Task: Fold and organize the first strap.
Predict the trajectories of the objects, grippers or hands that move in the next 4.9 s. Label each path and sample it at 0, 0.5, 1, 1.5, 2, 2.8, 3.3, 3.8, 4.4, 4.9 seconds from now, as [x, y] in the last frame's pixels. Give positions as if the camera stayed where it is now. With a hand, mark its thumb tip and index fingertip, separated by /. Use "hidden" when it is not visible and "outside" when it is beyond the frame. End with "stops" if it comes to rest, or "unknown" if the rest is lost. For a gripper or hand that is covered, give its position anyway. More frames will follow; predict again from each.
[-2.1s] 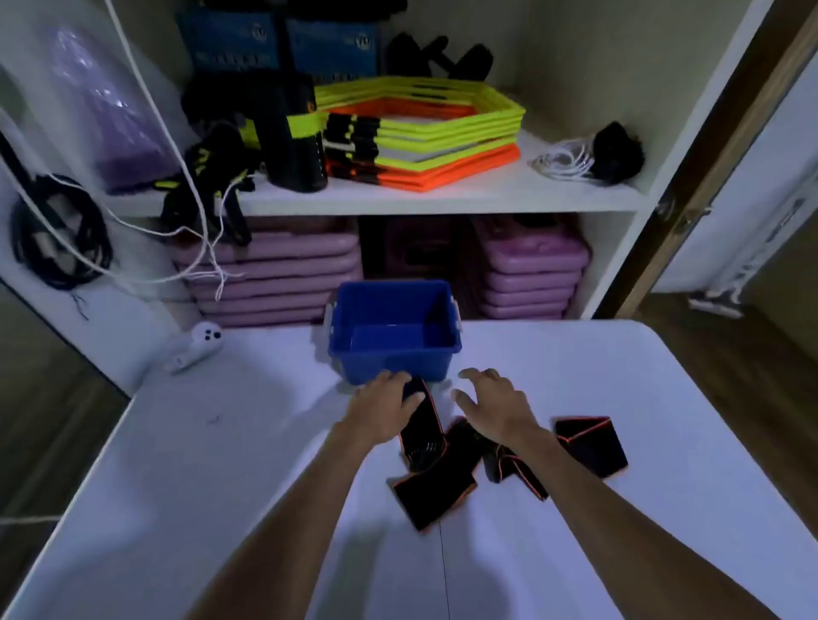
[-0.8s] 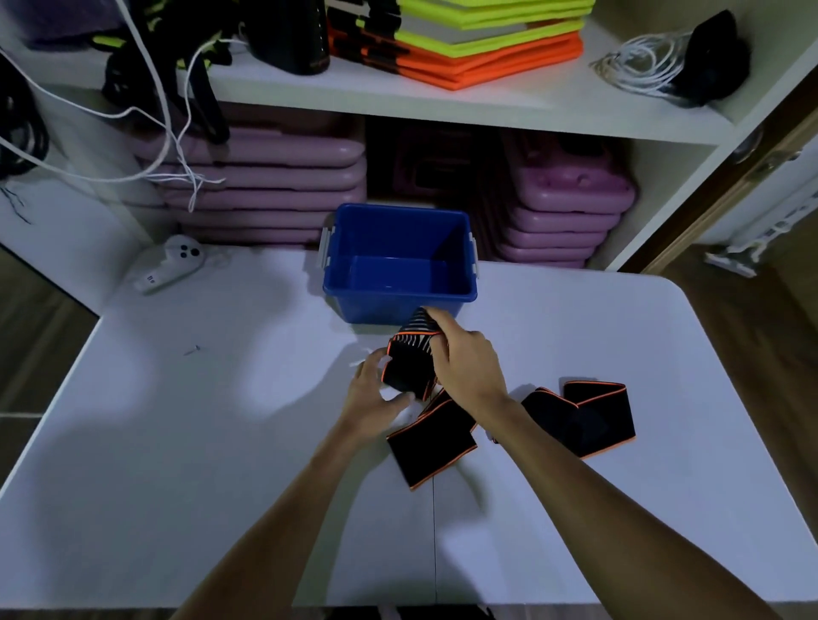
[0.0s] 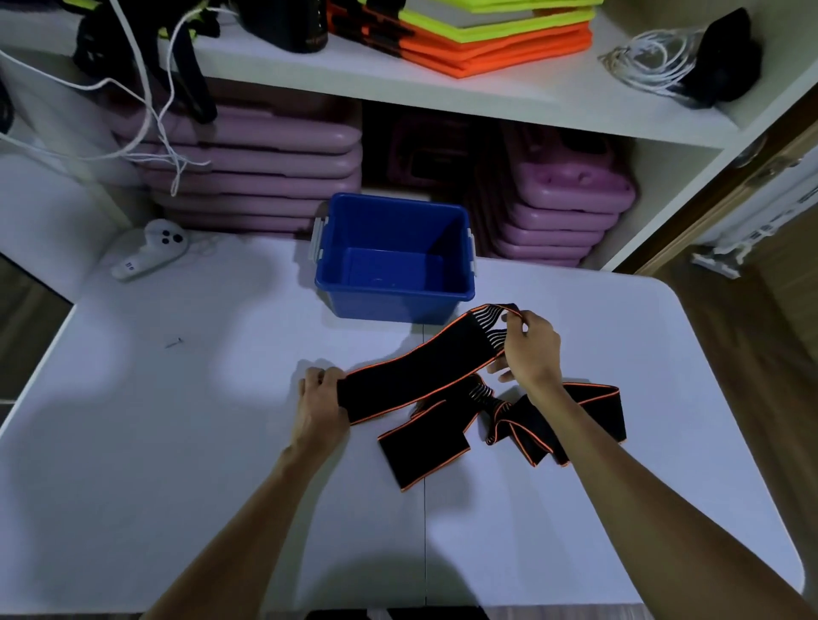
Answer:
black strap with orange trim: [422, 369] [339, 402] [343, 401] [343, 401] hidden hidden hidden hidden hidden hidden
black strap with orange trim: [432, 435] [432, 435] [440, 426] [389, 436] [336, 399] [348, 407] [364, 410] [376, 409] [387, 412] [384, 415]
left hand: [331, 410]/[340, 383] [246, 446]/[238, 423] [427, 482]/[418, 417] [324, 478]/[320, 450] [253, 427]/[248, 420] [257, 438]/[256, 433] [287, 448]/[288, 431] [321, 488]/[313, 455] [314, 515]/[348, 462] [322, 496]/[353, 460]
right hand: [516, 316]/[500, 319] [449, 345]/[455, 334] [474, 383]/[469, 365] [483, 366]/[471, 363] [432, 332]/[425, 331] [446, 343]/[444, 333] [445, 336]/[446, 325] [453, 339]/[457, 331] [331, 516]/[352, 460] [331, 519]/[350, 485]

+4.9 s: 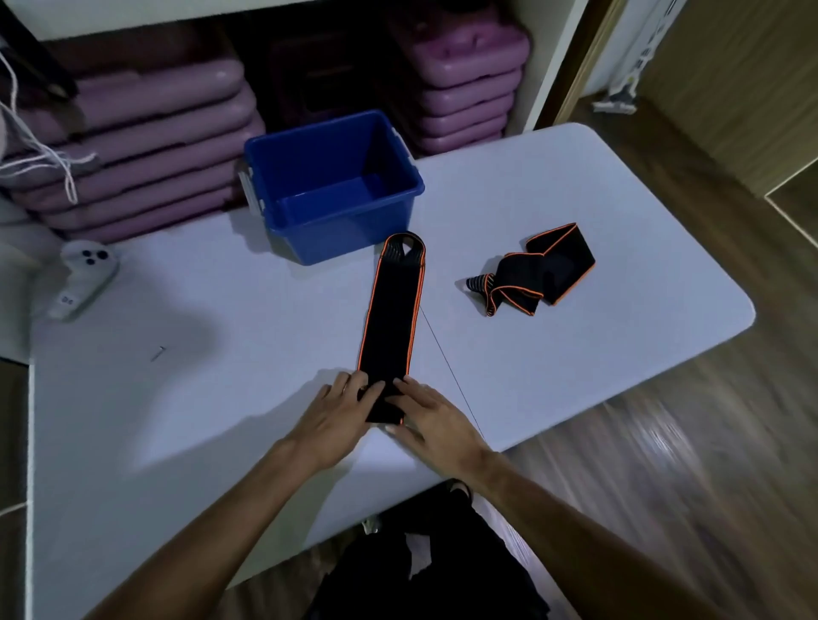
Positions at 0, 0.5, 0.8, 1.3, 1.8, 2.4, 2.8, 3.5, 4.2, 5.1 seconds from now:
black strap with orange trim: [391, 326] [392, 327] [391, 321] [387, 327] [386, 337] [386, 337] [386, 336] [387, 337] [388, 333] [388, 353]
left hand: [369, 413]/[382, 373] [373, 416]/[377, 401] [375, 380]/[381, 375] [376, 371]/[373, 379] [375, 397]/[373, 400] [371, 377]/[366, 377] [358, 437]/[361, 394] [364, 426]/[366, 391] [347, 422]/[363, 403] [354, 417]/[376, 402]
right hand: [386, 423]/[389, 394] [395, 415]/[392, 404] [402, 381]/[408, 388] [407, 372]/[403, 383] [401, 399]/[396, 402] [398, 419]/[398, 386] [404, 422]/[400, 385] [404, 434]/[401, 395] [410, 410]/[403, 394] [427, 441]/[414, 421]

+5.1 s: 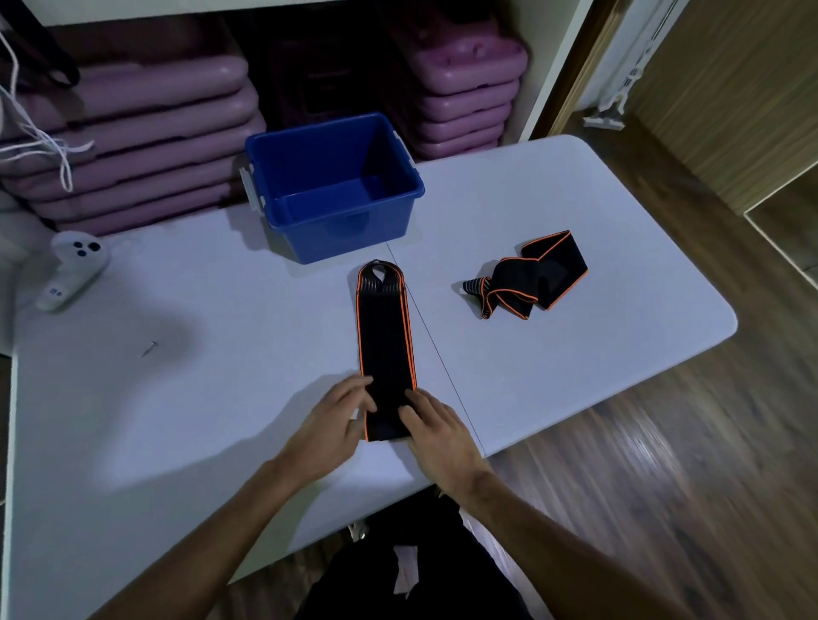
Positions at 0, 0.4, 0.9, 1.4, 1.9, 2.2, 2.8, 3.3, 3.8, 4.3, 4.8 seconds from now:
black strap with orange trim: [385, 352] [389, 353] [392, 350] [391, 335] [391, 333] [389, 333] [391, 352] [391, 353] [392, 342] [393, 340] [360, 316]
left hand: [350, 415]/[372, 400] [369, 344]/[363, 329] [377, 460]/[377, 424] [378, 378]/[377, 369] [373, 392]/[376, 377] [369, 393]/[373, 369] [372, 352]/[366, 353] [372, 406]/[373, 364] [377, 344]/[365, 352] [375, 338]/[372, 326] [340, 310]/[340, 302]
right hand: [422, 441]/[409, 420] [407, 451]/[405, 417] [408, 444]/[407, 413] [408, 376]/[409, 364] [410, 410]/[412, 364] [410, 385]/[408, 361] [409, 369]/[405, 355] [403, 395]/[412, 367] [409, 339]/[413, 336] [401, 355]/[410, 318] [372, 315]/[367, 294]

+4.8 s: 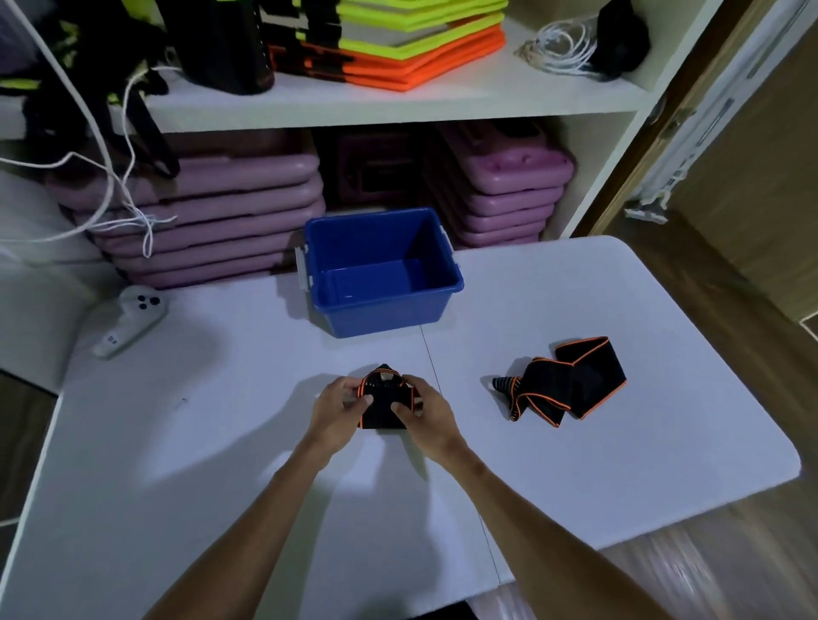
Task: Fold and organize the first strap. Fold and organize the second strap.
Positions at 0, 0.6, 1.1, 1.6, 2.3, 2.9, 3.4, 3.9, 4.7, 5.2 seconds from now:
black strap with orange trim: [385, 399] [359, 364] stops
black strap with orange trim: [538, 390] [538, 390] [538, 390] [543, 387] [470, 397] [437, 425] stops
black strap with orange trim: [593, 373] [593, 373] [593, 373] [593, 373] [593, 373] [593, 373] [584, 377] [573, 368] [557, 386] [518, 406]
left hand: [366, 396]/[367, 387] [343, 354]/[337, 348] [375, 370]/[362, 351] [524, 410]/[509, 371] [402, 429]/[402, 419] [328, 460]/[312, 449] [537, 401]/[531, 378] [533, 377]/[536, 360] [507, 334]/[500, 305] [430, 361]/[432, 357]
right hand: [397, 406]/[395, 382] [370, 354]/[367, 332] [413, 358]/[419, 340] [566, 416]/[571, 389] [538, 436]/[537, 415] [498, 434]/[484, 398] [599, 385]/[615, 358] [600, 385]/[603, 345] [616, 447]/[623, 401] [600, 461]/[599, 405]

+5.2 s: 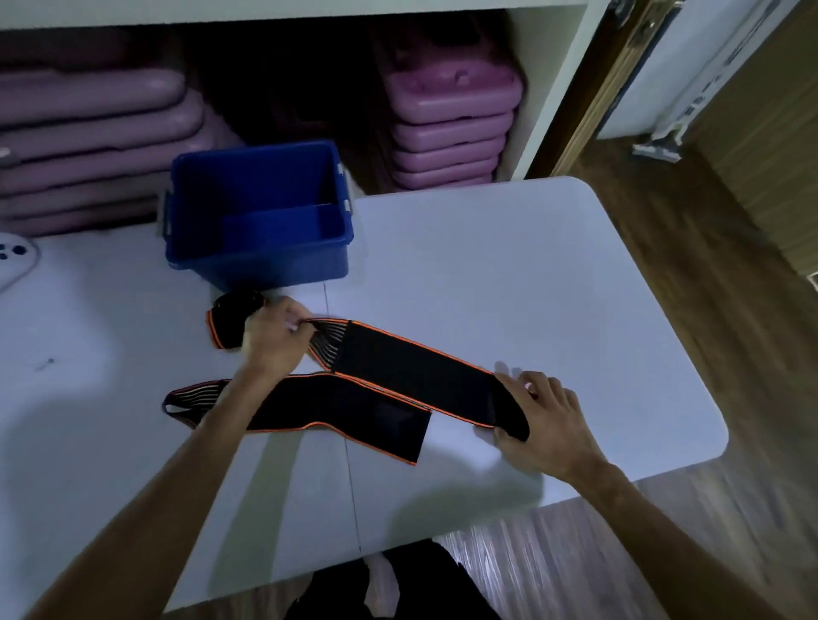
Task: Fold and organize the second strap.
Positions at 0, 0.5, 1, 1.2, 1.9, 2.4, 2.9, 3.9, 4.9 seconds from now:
black strap with orange trim: [412, 373] [310, 404] [277, 410] [267, 411] [264, 422] [259, 426] [259, 431] [277, 421] [274, 424]
left hand: [308, 325]/[309, 320] [182, 400]/[163, 380] [136, 392]/[145, 380] [127, 387]/[132, 376] [150, 401]/[129, 364] [182, 436]/[211, 396] [384, 508]/[358, 473] [329, 479]/[335, 482] [350, 485]/[328, 472]
right hand: [487, 436]/[499, 375] [439, 444]/[433, 393] [388, 445]/[375, 398] [370, 459]/[363, 407] [357, 487]/[354, 436] [363, 491]/[347, 431] [397, 444]/[355, 428] [357, 449]/[350, 441] [346, 444]/[335, 434]

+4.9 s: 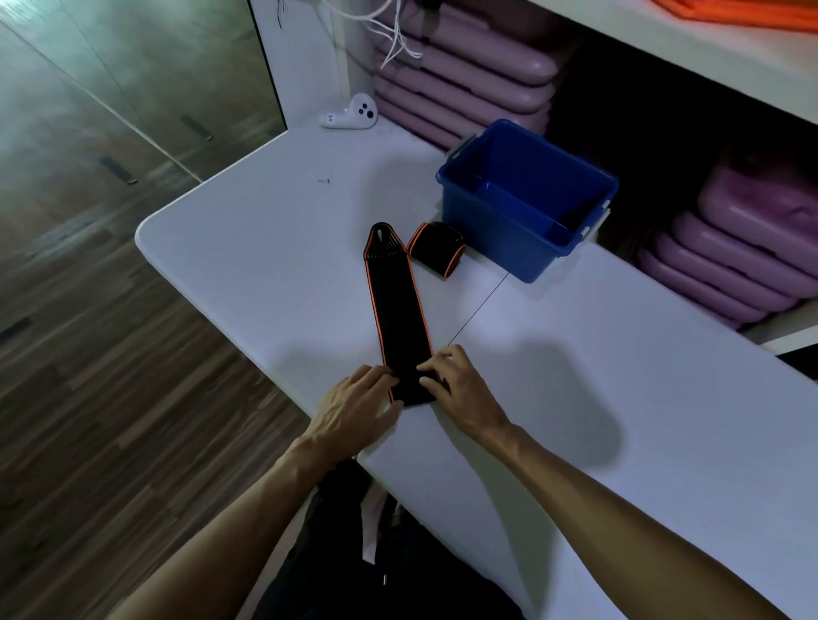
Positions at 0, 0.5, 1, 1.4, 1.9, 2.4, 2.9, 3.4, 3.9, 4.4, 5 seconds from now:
black strap with orange trim: [399, 314] [401, 323] [401, 322] [398, 322] [396, 327] [385, 333] [382, 336] [393, 350] [392, 336] [394, 332] [395, 327]
left hand: [399, 402]/[394, 381] [393, 389]/[385, 391] [392, 378]/[395, 354] [382, 384]/[392, 357] [402, 398]/[394, 351] [385, 370]/[379, 374] [376, 364]/[376, 359] [388, 414]/[378, 377] [385, 356]/[377, 347] [385, 350]/[381, 334] [384, 338]/[368, 298]
right hand: [421, 376]/[421, 365] [420, 392]/[417, 372] [422, 377]/[419, 364] [417, 371]/[416, 356] [422, 402]/[417, 356] [411, 364]/[409, 358] [405, 355]/[409, 350] [403, 401]/[407, 372] [406, 358]/[407, 343] [408, 335]/[407, 327] [402, 336]/[416, 305]

